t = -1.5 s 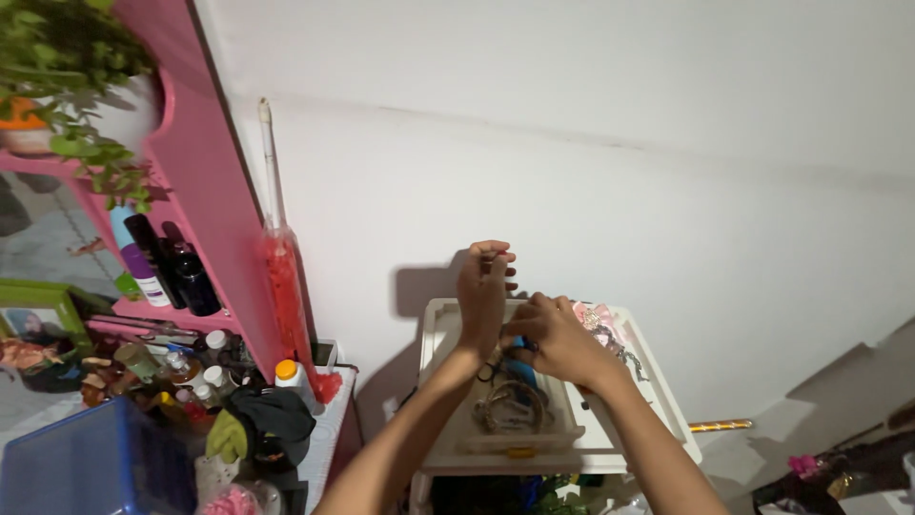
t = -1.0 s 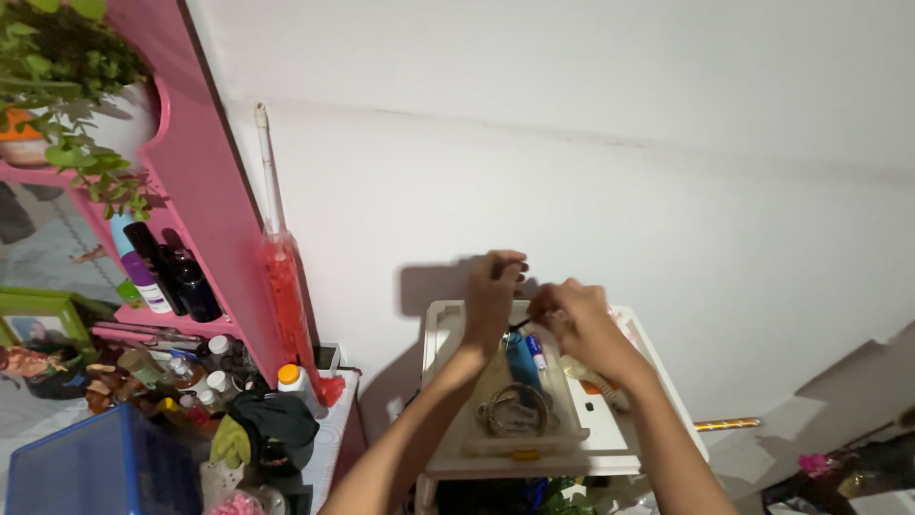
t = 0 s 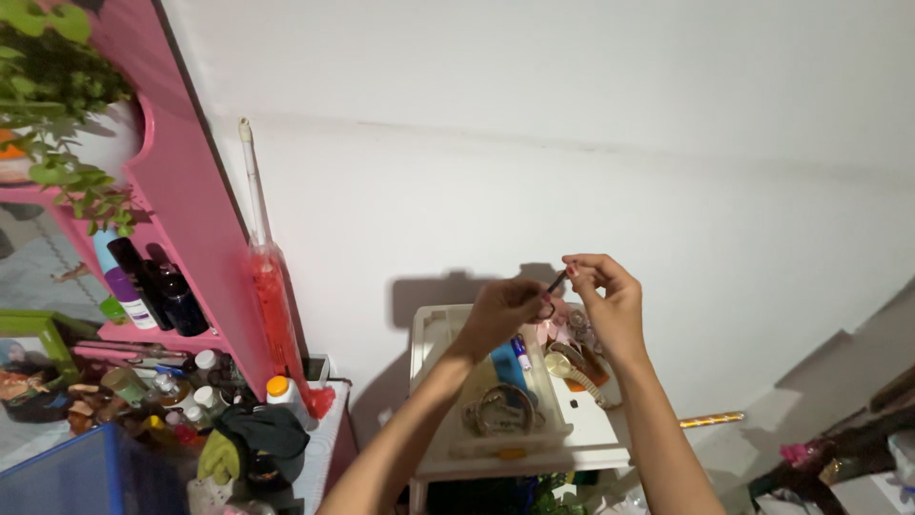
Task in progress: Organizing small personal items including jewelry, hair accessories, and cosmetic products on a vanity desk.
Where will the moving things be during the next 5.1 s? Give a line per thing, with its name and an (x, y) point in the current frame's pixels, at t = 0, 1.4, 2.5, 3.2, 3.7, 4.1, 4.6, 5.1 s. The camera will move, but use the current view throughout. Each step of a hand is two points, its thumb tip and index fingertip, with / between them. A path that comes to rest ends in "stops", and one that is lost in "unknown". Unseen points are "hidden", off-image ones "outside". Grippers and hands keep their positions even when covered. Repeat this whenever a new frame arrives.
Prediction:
blue comb: (508, 363) (508, 363) (508, 363) (508, 363) (508, 363) (508, 363) (508, 363) (486, 348)
thin black hair clip: (556, 282) (134, 380) hidden hidden hidden hidden hidden hidden
left hand: (545, 301)/(555, 295) (140, 382)/(158, 359) (261, 367)/(260, 367) (276, 373)/(282, 365) (269, 374)/(287, 364) (409, 345)/(423, 322) (496, 347)/(510, 323) (468, 333)/(470, 323)
right hand: (570, 270)/(565, 262) (140, 406)/(123, 387) (247, 374)/(245, 366) (271, 382)/(272, 374) (283, 369)/(278, 362) (415, 334)/(414, 319) (509, 345)/(509, 325) (500, 333)/(497, 297)

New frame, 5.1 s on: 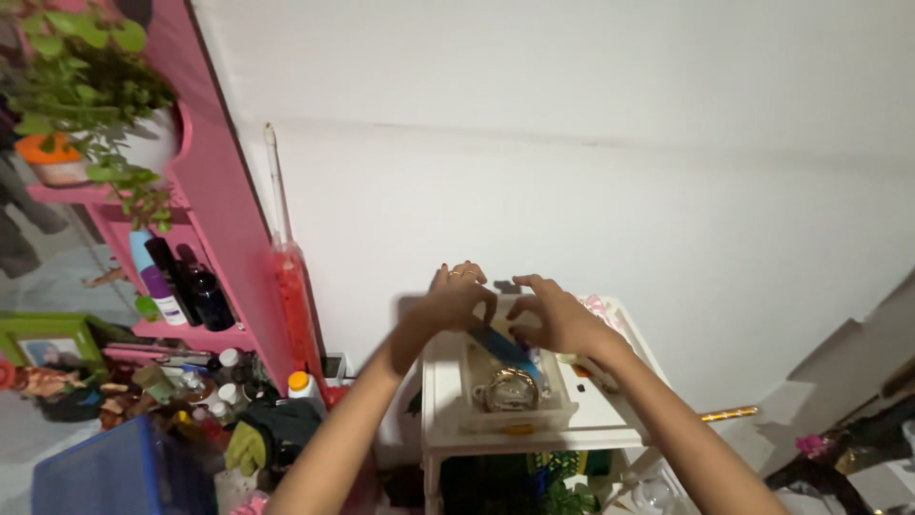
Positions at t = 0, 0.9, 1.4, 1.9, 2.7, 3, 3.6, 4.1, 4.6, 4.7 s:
blue comb: (503, 348) (561, 304) (589, 338) (579, 314) hidden hidden hidden hidden hidden hidden
left hand: (483, 335)/(484, 325) (547, 283)/(547, 273) (526, 327)/(529, 334) (520, 330)/(532, 335) (502, 339)/(502, 342) (507, 333)/(505, 337) (521, 320)/(522, 321) (527, 315)/(528, 311) (520, 316)/(526, 312) (518, 315)/(524, 311)
right hand: (517, 333)/(512, 299) (577, 298)/(574, 291) (589, 319)/(596, 314) (557, 316)/(561, 309) (555, 307)/(550, 304) (555, 345)/(554, 339) (545, 323)/(548, 326) (551, 325)/(543, 317) (545, 339)/(548, 330) (541, 360)/(544, 355)

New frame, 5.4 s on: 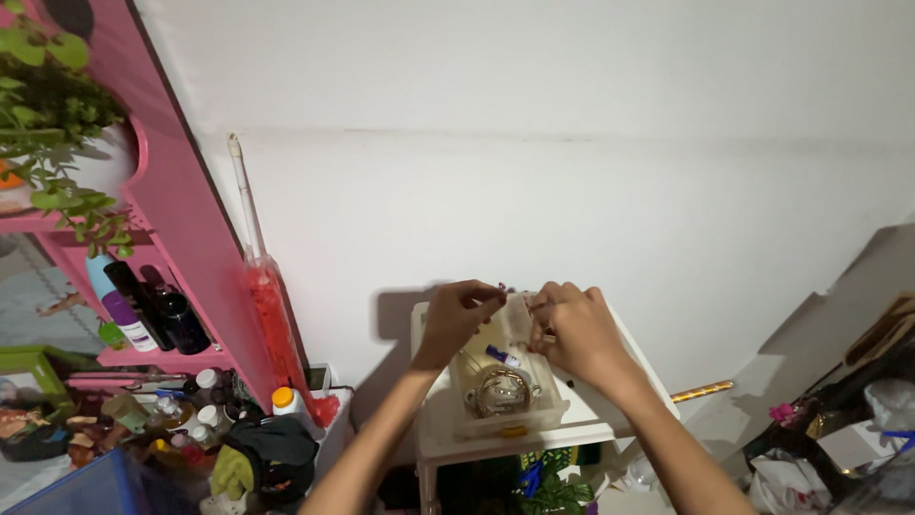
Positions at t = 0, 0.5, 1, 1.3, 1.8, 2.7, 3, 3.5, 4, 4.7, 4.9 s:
bunch of small metal pins: (503, 289) (513, 316) (524, 307) (523, 296) (522, 303) (568, 283) (545, 299) (484, 321) (338, 363) (262, 385) (257, 383)
left hand: (500, 299)/(501, 297) (510, 319)/(509, 320) (497, 302)/(496, 301) (517, 306)/(519, 306) (523, 324)/(528, 323) (518, 348)/(519, 344) (514, 333)/(510, 329) (480, 337)/(484, 336) (343, 377)/(352, 370) (271, 396)/(276, 395) (265, 395)/(270, 389)
right hand: (542, 346)/(539, 337) (527, 322)/(526, 314) (529, 314)/(534, 310) (531, 301)/(535, 307) (530, 304)/(519, 306) (562, 282)/(558, 286) (550, 293)/(548, 297) (495, 324)/(485, 307) (342, 380)/(331, 357) (262, 385)/(255, 385) (257, 386)/(251, 379)

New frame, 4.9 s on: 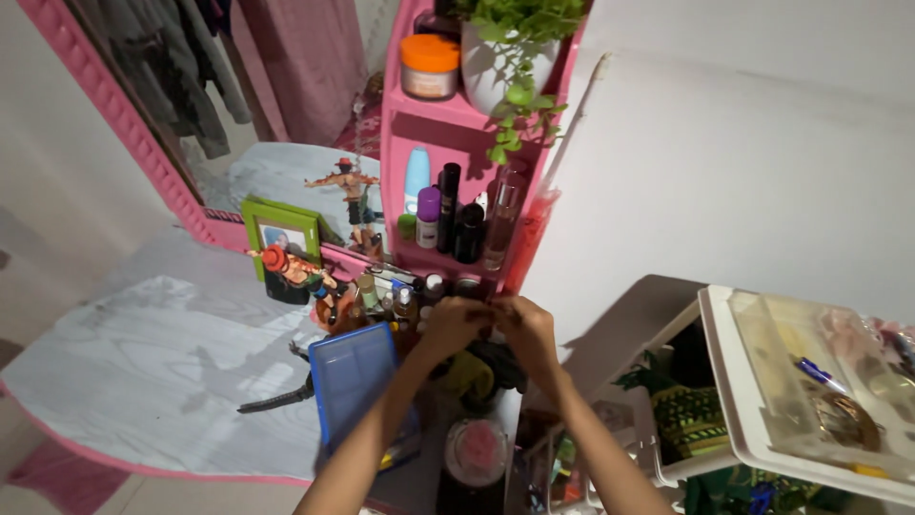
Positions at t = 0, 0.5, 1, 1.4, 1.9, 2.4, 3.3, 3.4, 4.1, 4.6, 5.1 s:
small beige pincushion: hidden hidden hidden hidden (448, 317) (477, 319) (539, 316) (539, 313) (545, 319) (544, 319) (524, 316)
left hand: (489, 319)/(492, 314) (453, 344)/(458, 333) (465, 319)/(461, 304) (463, 314)/(452, 300) (452, 320)/(434, 307) (457, 307)/(474, 309) (529, 324)/(518, 301) (530, 323)/(513, 302) (533, 327)/(521, 309) (533, 327)/(514, 301) (515, 321)/(504, 299)
right hand: (499, 309)/(494, 301) (502, 313)/(499, 306) (501, 331)/(500, 327) (507, 329)/(506, 322) (515, 318)/(514, 316) (516, 319)/(514, 312) (544, 340)/(548, 336) (543, 341)/(548, 339) (547, 351)/(549, 343) (547, 344)/(551, 347) (523, 344)/(541, 345)

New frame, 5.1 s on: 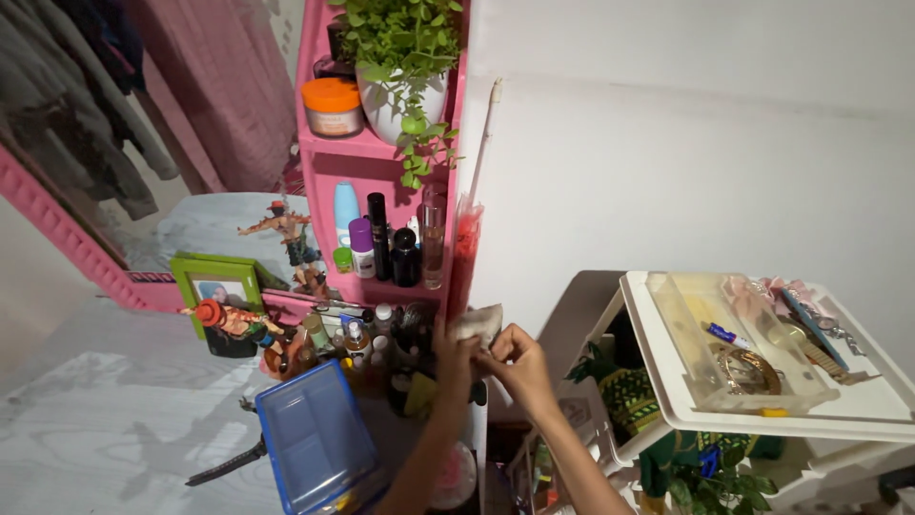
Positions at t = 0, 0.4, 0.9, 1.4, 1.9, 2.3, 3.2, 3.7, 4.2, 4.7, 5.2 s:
bunch of gold bangles: (748, 373) (748, 373) (748, 373) (748, 373) (748, 373) (748, 373) (748, 373) (806, 335) (858, 300) (848, 331) (834, 320)
green and black cloth: (419, 392) (430, 391) (518, 342) (557, 346) (453, 331) (316, 409) (310, 378) stops
small beige pincushion: (478, 328) (388, 324) (425, 347) (449, 371) stops
left hand: (471, 334)/(458, 315) (374, 320)/(376, 309) (407, 337)/(405, 336) (448, 349)/(429, 337) (455, 359)/(444, 331) (318, 394)/(277, 355) (575, 311)/(567, 258) (757, 306)/(743, 287) (705, 283)/(693, 260) (699, 279)/(685, 252) (682, 291)/(680, 263)
right hand: (479, 354)/(496, 352) (446, 390)/(452, 365) (573, 309)/(566, 303) (606, 305)/(599, 303) (477, 342)/(479, 307) (342, 408)/(324, 355) (544, 353)/(550, 292) (741, 343)/(742, 318) (856, 291)/(863, 291) (822, 301)/(814, 294) (706, 340)/(684, 338)

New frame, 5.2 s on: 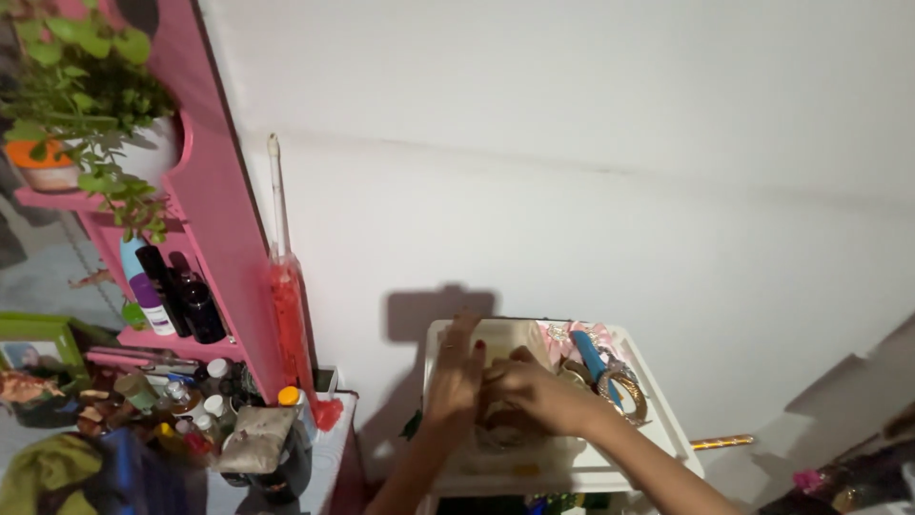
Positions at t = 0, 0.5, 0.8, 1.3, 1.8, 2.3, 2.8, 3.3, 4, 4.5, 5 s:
bunch of silver keys: (522, 415) (523, 415) (516, 405) (515, 405) (512, 390) (508, 372) (528, 381) (522, 389) (587, 342) (606, 412) (589, 417)
left hand: (480, 352)/(479, 323) (486, 355)/(494, 331) (517, 387)/(515, 361) (499, 371)/(516, 362) (495, 370)/(510, 357) (497, 370)/(504, 357) (507, 382)/(503, 371) (511, 382)/(508, 369) (501, 362)/(492, 344) stops
right hand: (498, 405)/(481, 403) (505, 390)/(502, 383) (507, 368)/(513, 367) (544, 433)/(542, 423) (546, 423)/(541, 412) (520, 373)/(511, 360) (541, 363)/(532, 366) (532, 380)/(522, 376) (588, 344)/(587, 338) (618, 399)/(629, 407) (587, 395)/(594, 399)

